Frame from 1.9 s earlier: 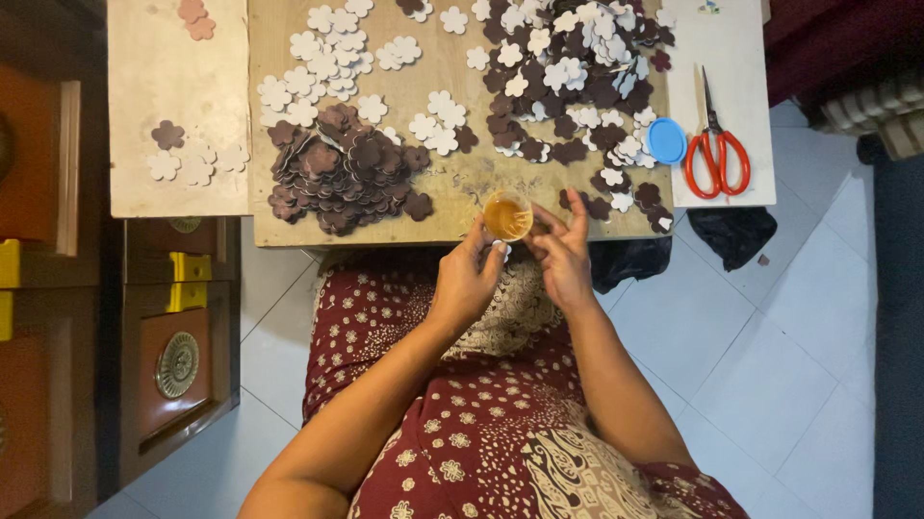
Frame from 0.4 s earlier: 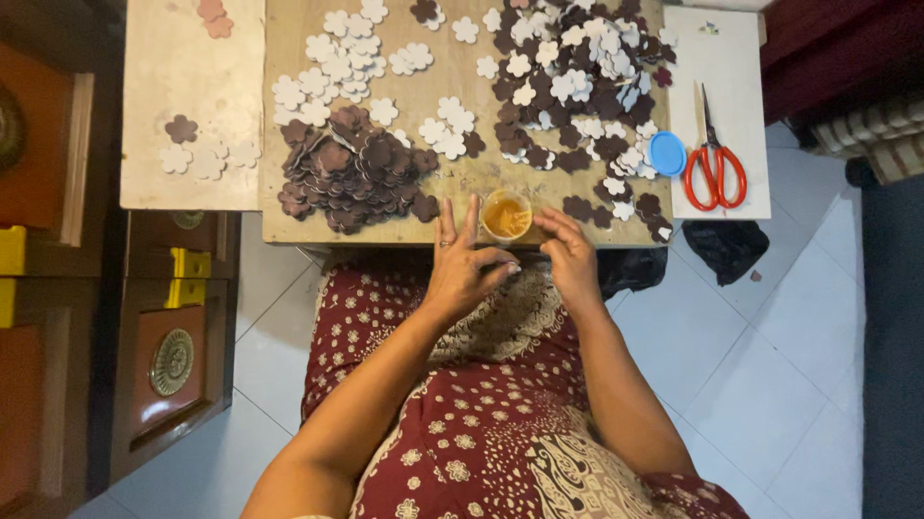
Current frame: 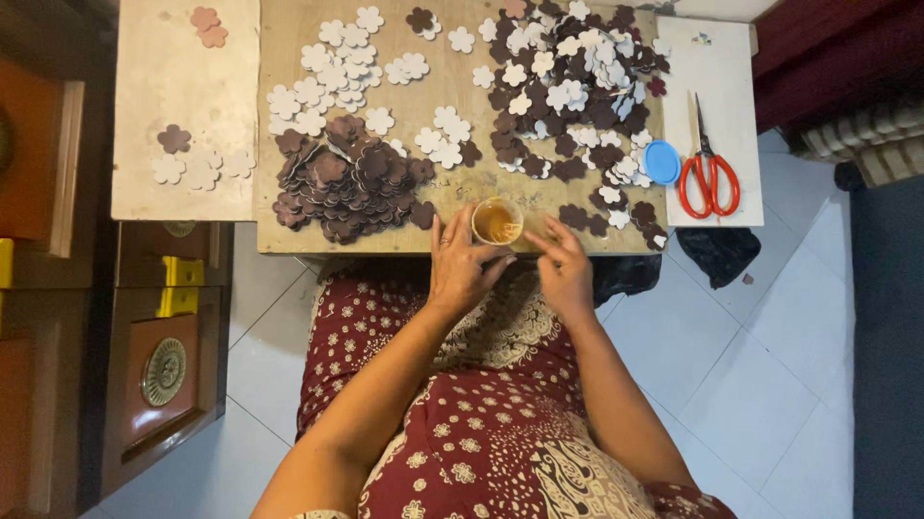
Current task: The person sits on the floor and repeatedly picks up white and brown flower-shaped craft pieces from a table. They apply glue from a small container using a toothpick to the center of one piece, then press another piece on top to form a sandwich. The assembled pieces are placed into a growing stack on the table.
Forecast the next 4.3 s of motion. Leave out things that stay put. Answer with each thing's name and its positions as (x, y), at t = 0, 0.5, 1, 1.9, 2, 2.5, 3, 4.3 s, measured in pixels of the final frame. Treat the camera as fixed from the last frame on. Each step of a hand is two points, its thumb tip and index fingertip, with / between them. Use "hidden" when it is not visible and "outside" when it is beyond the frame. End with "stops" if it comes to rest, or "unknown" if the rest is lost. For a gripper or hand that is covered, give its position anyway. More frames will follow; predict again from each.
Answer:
white and brown flower cutout: hidden hidden hidden (457, 271) (463, 272) (476, 280) (477, 281) (523, 261)
left hand: (518, 260)/(517, 246) (517, 258)/(514, 247) (467, 286)/(467, 276) (448, 270)/(455, 254) (454, 272)/(462, 257) (464, 277)/(478, 269) (460, 275)/(475, 265) (464, 146)/(472, 144)
right hand: (540, 249)/(520, 218) (581, 242)/(568, 212) (478, 247)/(490, 219) (541, 275)/(525, 282) (540, 293)/(517, 287) (501, 308)/(480, 281) (511, 320)/(488, 309) (541, 275)/(566, 230)

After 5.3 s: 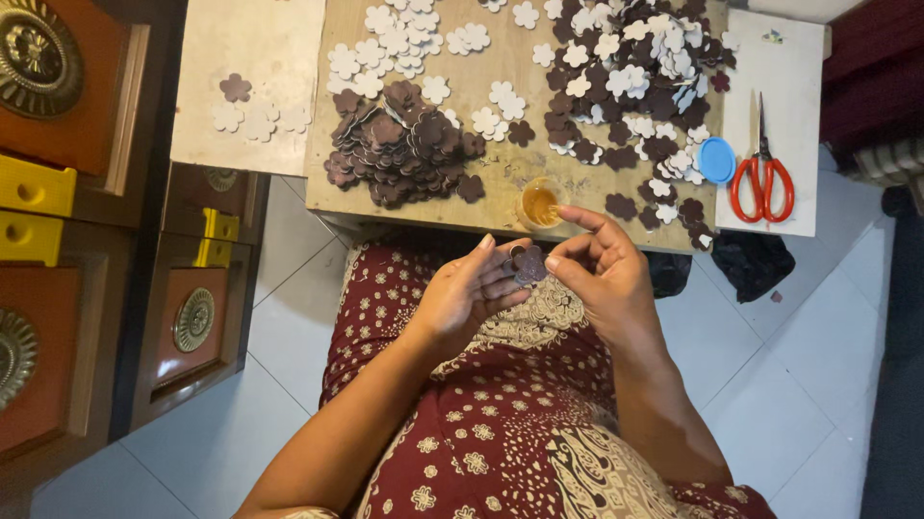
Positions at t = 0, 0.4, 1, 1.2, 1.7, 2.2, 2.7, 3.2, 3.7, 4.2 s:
white and brown flower cutout: (531, 264) (531, 268) (530, 273) (528, 272) (524, 270) (520, 268) (524, 271) (522, 274) (523, 273) (510, 269)
left hand: (483, 239)/(525, 246) (490, 242)/(528, 249) (511, 259)/(535, 255) (522, 275)/(531, 257) (521, 274)/(529, 252) (510, 269)/(522, 249) (518, 277)/(519, 253) (507, 268)/(517, 253) (518, 286)/(515, 255) (500, 277)/(498, 251)

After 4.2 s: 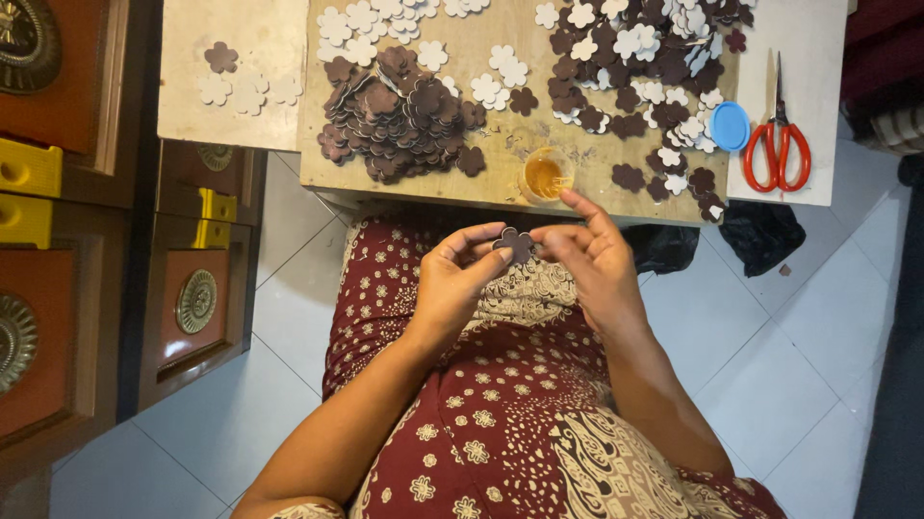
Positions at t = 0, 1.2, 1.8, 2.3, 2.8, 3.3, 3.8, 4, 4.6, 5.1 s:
white and brown flower cutout: (514, 245) (370, 84) hidden hidden hidden hidden hidden hidden hidden hidden
white and brown flower cutout: (514, 244) (370, 84) hidden hidden hidden hidden hidden hidden hidden hidden
white and brown flower cutout: (668, 156) (668, 156) (668, 156) (677, 162) (678, 193) (512, 236) (482, 239) (481, 236) (519, 237) (503, 230)
left hand: (503, 253)/(501, 227) (364, 76)/(357, 61) (484, 82)/(482, 55) (489, 205)/(492, 188) (512, 232)/(515, 216) (503, 228)/(503, 210) (473, 227)/(479, 218) (471, 225)/(478, 215) (525, 238)/(521, 204) (505, 227)/(500, 200)
right hand: (551, 237)/(563, 195) (550, 235)/(570, 192) (592, 218)/(625, 181) (653, 172)/(703, 115) (679, 164)/(715, 136) (551, 237)/(575, 182) (517, 212)/(541, 181) (522, 208)/(545, 186) (534, 229)/(554, 195) (546, 253)/(559, 249)

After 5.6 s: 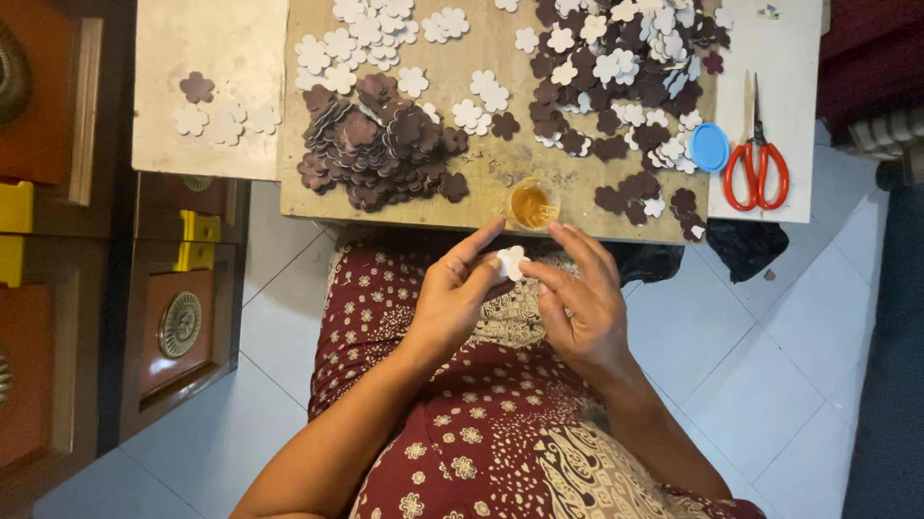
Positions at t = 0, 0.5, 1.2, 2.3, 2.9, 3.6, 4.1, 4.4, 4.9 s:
white and brown flower cutout: (511, 262) (513, 270) (525, 284) (573, 253) (538, 270) (525, 260) (523, 261) stops
white and brown flower cutout: (466, 112) (466, 112) (466, 112) (476, 109) (526, 261) (516, 256) stops
left hand: (496, 259)/(501, 223) (499, 265)/(501, 227) (508, 276)/(507, 237) (480, 88)/(480, 85) (500, 254)/(521, 246) (485, 252)/(509, 236) (487, 255)/(511, 241) (500, 261)/(513, 242) (510, 272)/(512, 244)
right hand: (547, 285)/(528, 264) (534, 295)/(520, 270) (543, 286)/(554, 246) (585, 268)/(611, 225) (557, 274)/(572, 216) (548, 268)/(577, 217) (542, 267)/(573, 215) stops

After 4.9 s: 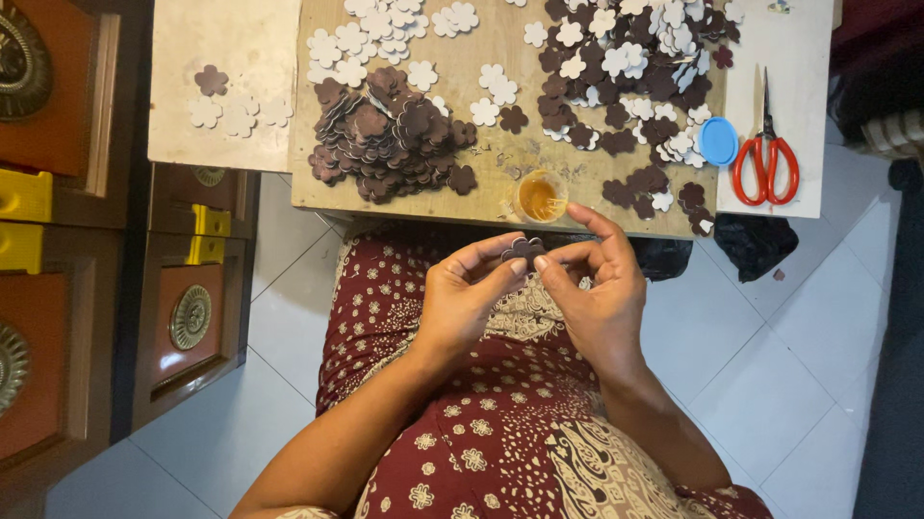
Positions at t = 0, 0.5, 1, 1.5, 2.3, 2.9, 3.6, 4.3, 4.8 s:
white and brown flower cutout: (524, 252) (522, 257) (522, 265) (521, 268) (374, 114) (379, 82) hidden hidden hidden
white and brown flower cutout: (523, 251) (520, 255) (521, 264) (519, 267) (373, 114) (380, 82) hidden hidden hidden
white and brown flower cutout: (485, 111) (485, 111) (485, 111) (485, 111) (485, 111) (485, 111) (483, 118) (477, 132) (471, 254)
left hand: (517, 265)/(520, 238) (516, 267)/(518, 244) (513, 263)/(512, 241) (513, 270)/(510, 245) (382, 119)/(367, 101) (382, 73)/(368, 53) (473, 89)/(471, 91) (475, 125)/(461, 119) (468, 247)/(470, 237)
right hand: (543, 262)/(574, 211) (539, 264)/(564, 206) (542, 259)/(559, 206) (525, 284)/(536, 224) (546, 261)/(566, 213) (577, 254)/(597, 213) (586, 251)/(603, 217) (510, 236)/(533, 206) (509, 230)/(530, 208)

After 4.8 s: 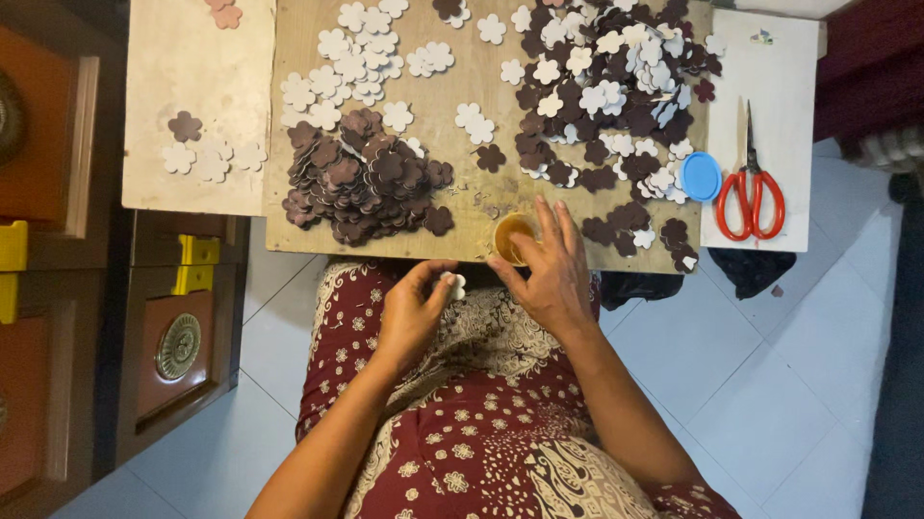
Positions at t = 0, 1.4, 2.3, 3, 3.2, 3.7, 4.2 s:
white and brown flower cutout: (455, 285) (499, 296) (492, 295) (485, 311) (474, 312) (470, 298) (476, 290)
white and brown flower cutout: (560, 173) (560, 173) (560, 173) (560, 173) (560, 173) (569, 171) (519, 271)
left hand: (452, 279)/(454, 268) (483, 292)/(490, 256) (474, 289)/(479, 255) (471, 309)/(476, 277) (459, 306)/(462, 276) (455, 298)/(459, 271) (462, 291)/(469, 269)
right hand: (493, 262)/(514, 238) (530, 317)/(509, 300) (571, 371)/(564, 373) (606, 192)/(629, 151) (574, 171)/(595, 124) (566, 162)/(586, 117) (536, 270)/(553, 223)

